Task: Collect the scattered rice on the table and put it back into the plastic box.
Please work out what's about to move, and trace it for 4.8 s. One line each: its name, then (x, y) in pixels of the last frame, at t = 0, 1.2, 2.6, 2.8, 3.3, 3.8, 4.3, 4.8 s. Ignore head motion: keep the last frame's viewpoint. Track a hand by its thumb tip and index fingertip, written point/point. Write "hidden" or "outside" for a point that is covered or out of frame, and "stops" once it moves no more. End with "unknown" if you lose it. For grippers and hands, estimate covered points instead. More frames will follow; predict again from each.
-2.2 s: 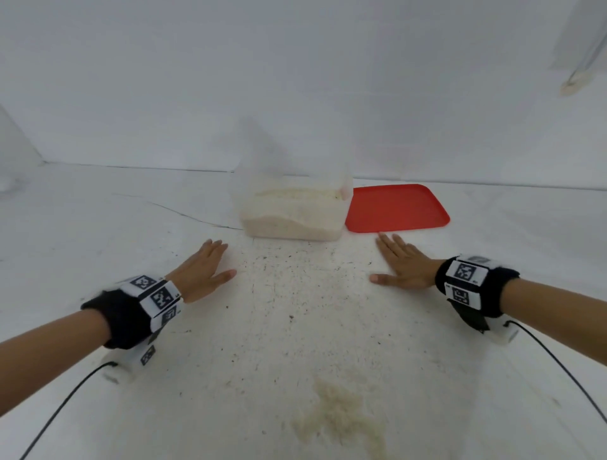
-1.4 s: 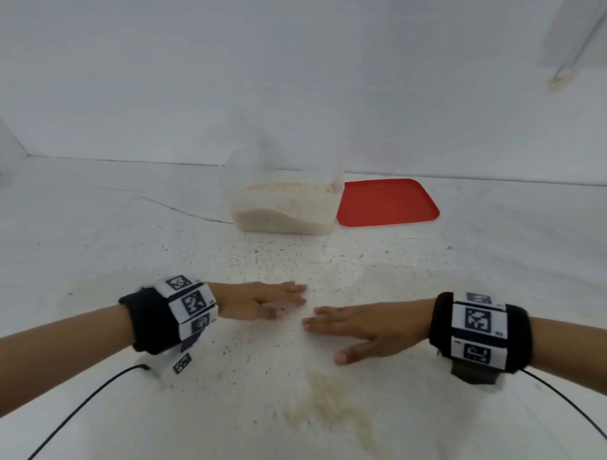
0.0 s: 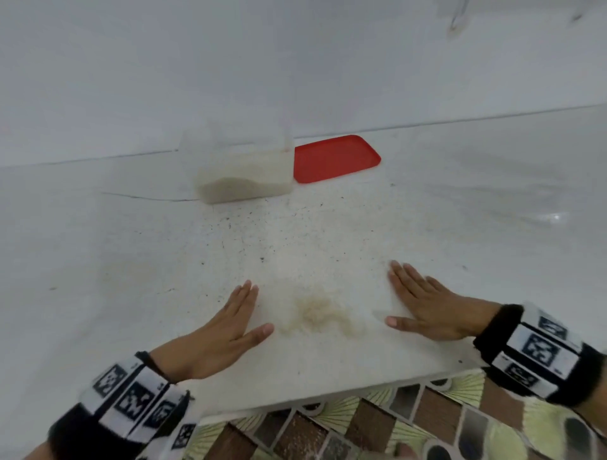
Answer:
left hand: (276, 331)/(260, 280) (295, 344)/(294, 293) (302, 315)/(305, 306) (302, 316)/(305, 309) (286, 311)/(292, 304) (243, 203)/(247, 195) (220, 126)/(219, 123) (238, 142)/(240, 138)
right hand: (391, 318)/(388, 267) (321, 313)/(310, 279) (318, 318)/(308, 310) (317, 313)/(307, 311) (343, 285)/(334, 279) (302, 190)/(294, 176) (250, 120)/(247, 112) (249, 139)/(248, 136)

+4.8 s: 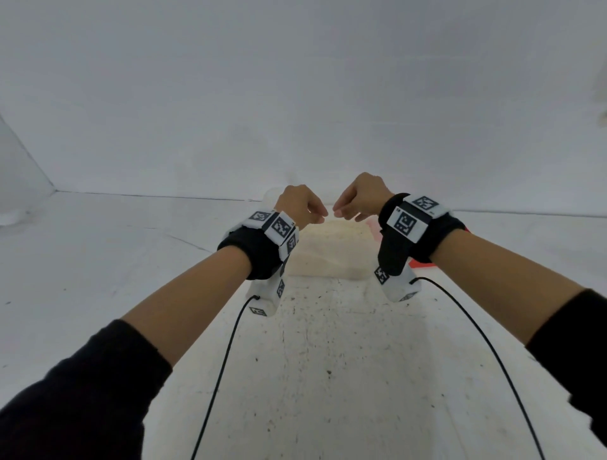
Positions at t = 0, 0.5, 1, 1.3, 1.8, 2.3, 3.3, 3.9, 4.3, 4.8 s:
left hand: (324, 217)/(325, 211) (311, 218)/(334, 219) (259, 294)/(277, 305) (252, 307)/(259, 294) (338, 329)/(321, 287) (380, 430)/(393, 383) (322, 454)/(306, 349) outside/(283, 364) (207, 425)/(174, 369) outside/(331, 453)
right hand: (336, 214)/(335, 209) (380, 209)/(352, 213) (451, 347)/(438, 290) (396, 398)/(370, 333) (396, 417)/(361, 364) (381, 328)/(372, 282) (442, 372)/(412, 306) outside/(357, 424) outside/(478, 426) outside/(482, 454)

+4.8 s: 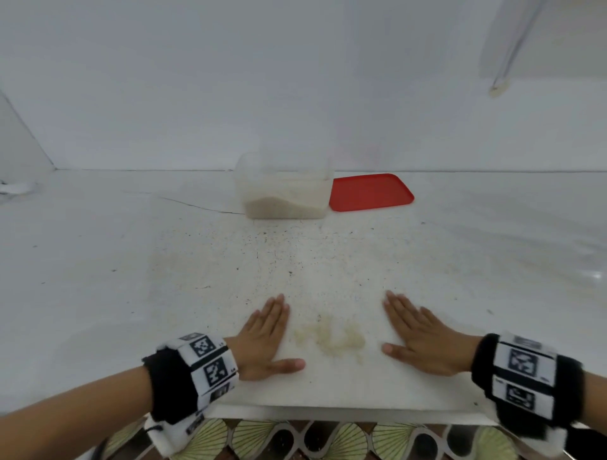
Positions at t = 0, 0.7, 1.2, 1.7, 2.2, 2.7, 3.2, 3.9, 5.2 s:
left hand: (310, 362)/(287, 303) (217, 276)/(192, 249) (318, 315)/(302, 278) (252, 240)/(222, 222) (316, 283)/(299, 251) (271, 263)/(278, 268) (258, 266)/(267, 271) (237, 317)/(215, 288) (322, 330)/(305, 292)
right hand: (386, 340)/(384, 297) (419, 285)/(442, 254) (330, 318)/(322, 274) (375, 246)/(384, 218) (330, 296)/(312, 258) (323, 260)/(315, 228) (305, 321)/(282, 289) (420, 335)/(436, 297) (357, 331)/(366, 297)

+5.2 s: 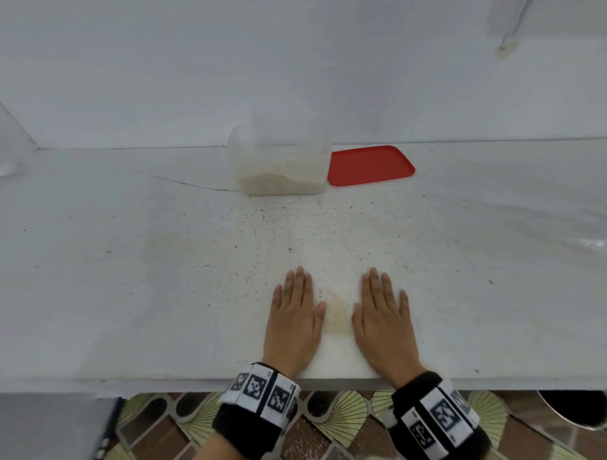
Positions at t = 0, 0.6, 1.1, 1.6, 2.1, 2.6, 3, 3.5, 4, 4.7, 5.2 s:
small pile of loose rice grains: (338, 317) (332, 316) (322, 313) (325, 317) (327, 317) (324, 316) stops
left hand: (323, 305)/(306, 268) (286, 306)/(275, 268) (282, 299)/(277, 267) (294, 306)/(296, 275) (316, 297)/(320, 279) (302, 295)/(309, 280) (311, 306)/(317, 284) (325, 341)/(320, 288) (324, 323)/(323, 299) (320, 309)/(320, 299) (316, 308)/(319, 301)
right hand: (359, 305)/(367, 271) (330, 346)/(350, 287) (315, 346)/(346, 276) (328, 300)/(323, 271) (351, 300)/(339, 273) (346, 305)/(333, 281) (346, 310)/(328, 289) (323, 344)/(320, 286) (324, 328)/(321, 295) (330, 311)/(324, 299) (329, 305)/(319, 303)

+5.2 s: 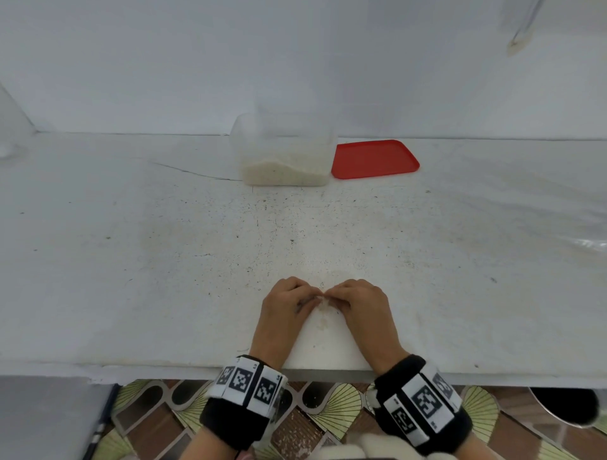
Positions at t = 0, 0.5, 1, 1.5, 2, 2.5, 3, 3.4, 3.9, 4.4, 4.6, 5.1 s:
left hand: (318, 299)/(321, 293) (305, 295)/(310, 288) (299, 295)/(303, 292) (283, 229)/(287, 223) (279, 118)/(280, 114) (274, 126)/(278, 126) (258, 127)/(289, 127) (242, 168)/(265, 180) (231, 190)/(246, 191) (301, 217)/(283, 195) (324, 243)/(315, 212) (335, 289)/(339, 255)
right hand: (330, 297)/(321, 294) (346, 293)/(335, 288) (350, 292)/(346, 282) (340, 224)/(332, 213) (312, 104)/(307, 96) (310, 122)/(304, 122) (327, 132)/(308, 134) (356, 228)/(363, 200) (301, 277)/(280, 248) (354, 304)/(341, 270) (375, 301)/(369, 265) (391, 325)/(382, 277)

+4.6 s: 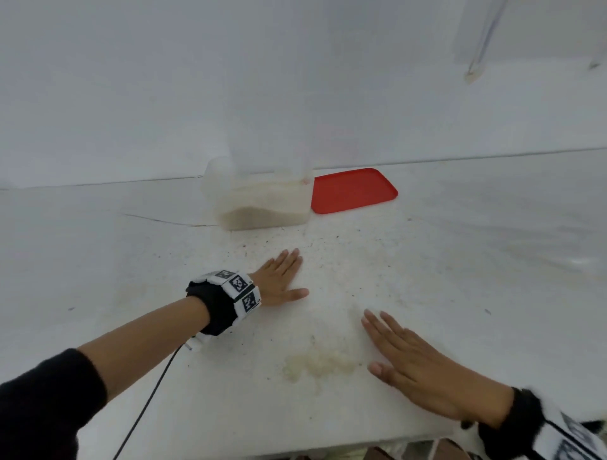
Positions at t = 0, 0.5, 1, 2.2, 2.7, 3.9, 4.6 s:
small pile of loose rice grains: (318, 365) (318, 365) (318, 365) (318, 365) (318, 365) (326, 382) (326, 390)
left hand: (310, 290)/(298, 255) (328, 348)/(327, 304) (323, 268)/(320, 243) (320, 354)/(302, 302) (289, 392)/(269, 321) (308, 383)/(305, 322) (276, 384)/(275, 327)
right hand: (371, 368)/(360, 316) (393, 398)/(376, 330) (391, 350)/(394, 330) (386, 341)/(390, 325) (351, 361)/(355, 332) (367, 424)/(379, 317) (346, 442)/(334, 331)

